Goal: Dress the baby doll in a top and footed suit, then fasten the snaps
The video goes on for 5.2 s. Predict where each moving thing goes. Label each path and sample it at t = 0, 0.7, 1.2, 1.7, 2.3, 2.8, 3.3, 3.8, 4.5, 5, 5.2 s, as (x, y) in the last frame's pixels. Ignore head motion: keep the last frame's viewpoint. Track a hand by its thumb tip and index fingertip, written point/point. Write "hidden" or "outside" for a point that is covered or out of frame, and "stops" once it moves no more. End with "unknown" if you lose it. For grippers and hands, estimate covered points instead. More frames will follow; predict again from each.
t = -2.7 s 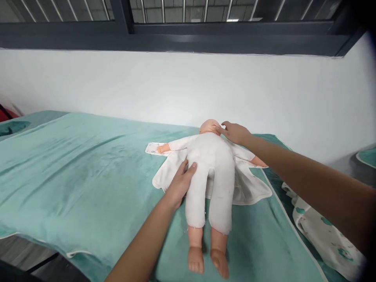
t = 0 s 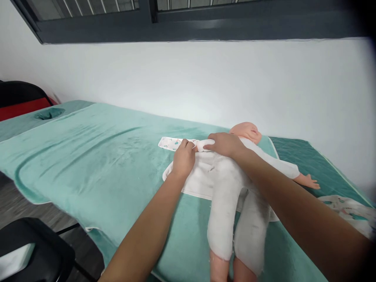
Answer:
white printed baby top: (209, 176) (213, 175) (222, 171) (226, 167) (217, 157) (218, 160) stops
left hand: (193, 148)/(196, 149) (195, 144)/(195, 145) (195, 146)/(194, 147) (220, 132)/(215, 136) (258, 174)/(264, 170) (216, 198)/(221, 178) (219, 208)/(231, 196) (213, 204)/(223, 189) (232, 194)/(242, 186) (229, 195)/(238, 185) (212, 190)/(216, 184)
right hand: (205, 146)/(209, 143) (233, 131)/(230, 130) (271, 152)/(264, 153) (261, 154)/(254, 147) (252, 160)/(244, 150) stops

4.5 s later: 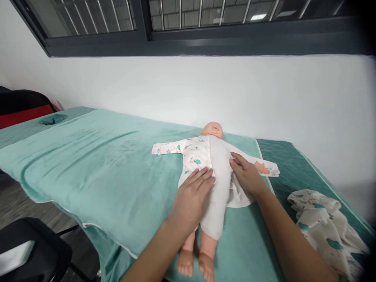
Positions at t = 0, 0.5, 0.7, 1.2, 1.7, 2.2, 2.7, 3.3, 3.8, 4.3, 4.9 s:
baby doll: (213, 166) (213, 166) (213, 166) (213, 166) (207, 152) (209, 167) (208, 168) (204, 165) (209, 165) (205, 170) (205, 170)
white printed baby top: (203, 158) (203, 158) (203, 159) (204, 149) (204, 150) (226, 170) (227, 169) (229, 165) (231, 161) (212, 158) (208, 159)
left hand: (209, 187)/(218, 180) (206, 187)/(213, 179) (192, 184)/(196, 178) (220, 150)/(223, 148) (244, 158)/(255, 152) (249, 154)/(253, 147) (242, 153)/(247, 149) (236, 156)/(235, 155) (230, 150)/(228, 148) (222, 138)/(228, 134) (214, 140)/(218, 131)
right hand: (230, 160)/(229, 153) (230, 160)/(229, 153) (230, 160)/(229, 153) (229, 159)/(226, 150) (229, 160)/(224, 149) (240, 158)/(240, 162) (264, 154)/(261, 157) (298, 146)/(290, 151) (249, 155)/(240, 142) (232, 165)/(223, 151) (235, 170)/(224, 156)

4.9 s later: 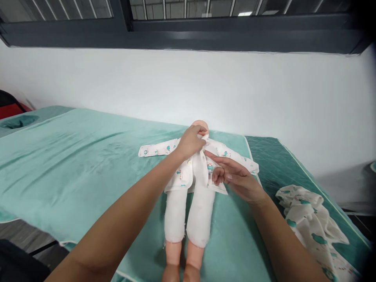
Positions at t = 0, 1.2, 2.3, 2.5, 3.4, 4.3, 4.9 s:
left hand: (203, 141)/(207, 132) (168, 196)/(170, 192) (162, 197)/(163, 200) stops
right hand: (225, 175)/(214, 159) (221, 196)/(225, 183) (230, 202)/(218, 183) (230, 202)/(217, 184) (233, 206)/(217, 188) (235, 209)/(219, 188) (235, 202)/(226, 195)

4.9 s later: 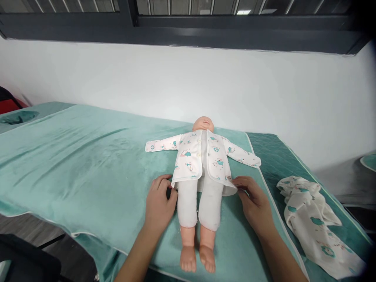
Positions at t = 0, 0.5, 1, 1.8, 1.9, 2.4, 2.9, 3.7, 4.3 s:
baby doll: (203, 168) (203, 168) (203, 168) (209, 164) (209, 164) (210, 165) (207, 165) stops
white printed baby top: (203, 157) (203, 157) (203, 157) (210, 153) (209, 153) (211, 154) (208, 153) (208, 153) (202, 157)
left hand: (173, 187)/(173, 189) (172, 189)/(173, 191) (176, 152)/(179, 154) (189, 142)/(191, 144) (184, 142)/(187, 145) (173, 141)/(178, 143) (170, 140)/(168, 141) (157, 140)/(149, 139) (155, 142)/(149, 137)
right hand: (241, 190)/(233, 184) (239, 190)/(231, 186) (234, 158)/(233, 157) (234, 150)/(228, 151) (236, 150)/(230, 151) (236, 153)/(229, 147) unknown

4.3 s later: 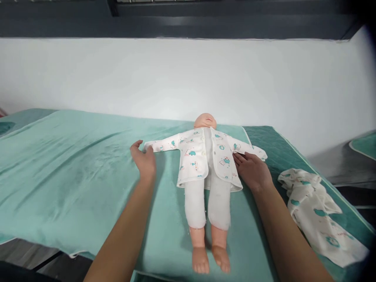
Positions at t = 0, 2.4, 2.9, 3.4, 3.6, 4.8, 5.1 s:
white printed baby pants: (314, 211) (282, 226) (285, 230) outside outside hidden hidden
right hand: (243, 154)/(243, 150) (287, 210)/(287, 213) (289, 215)/(291, 219) (287, 255)/(280, 252) unknown

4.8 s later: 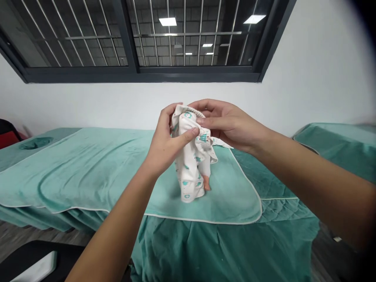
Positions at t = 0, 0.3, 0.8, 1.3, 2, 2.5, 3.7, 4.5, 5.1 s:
white printed baby pants: (191, 153) (190, 164) (199, 173) (199, 178) (202, 177) (201, 195) (201, 195) (203, 179) (204, 176)
left hand: (199, 130)/(186, 112) (189, 123)/(177, 129) (199, 150)/(198, 152) (209, 173)/(207, 169) (204, 171)/(206, 166) (203, 178)/(202, 179) (205, 180)/(205, 180) (208, 156)/(206, 158) (206, 156)/(208, 155)
right hand: (197, 120)/(191, 111) (199, 132)/(197, 129) (207, 130)/(210, 138) (209, 138)/(202, 140) (211, 145)/(202, 146) (212, 179)/(208, 179) (213, 175)/(209, 177) (216, 158)/(214, 161) (216, 153)/(214, 156)

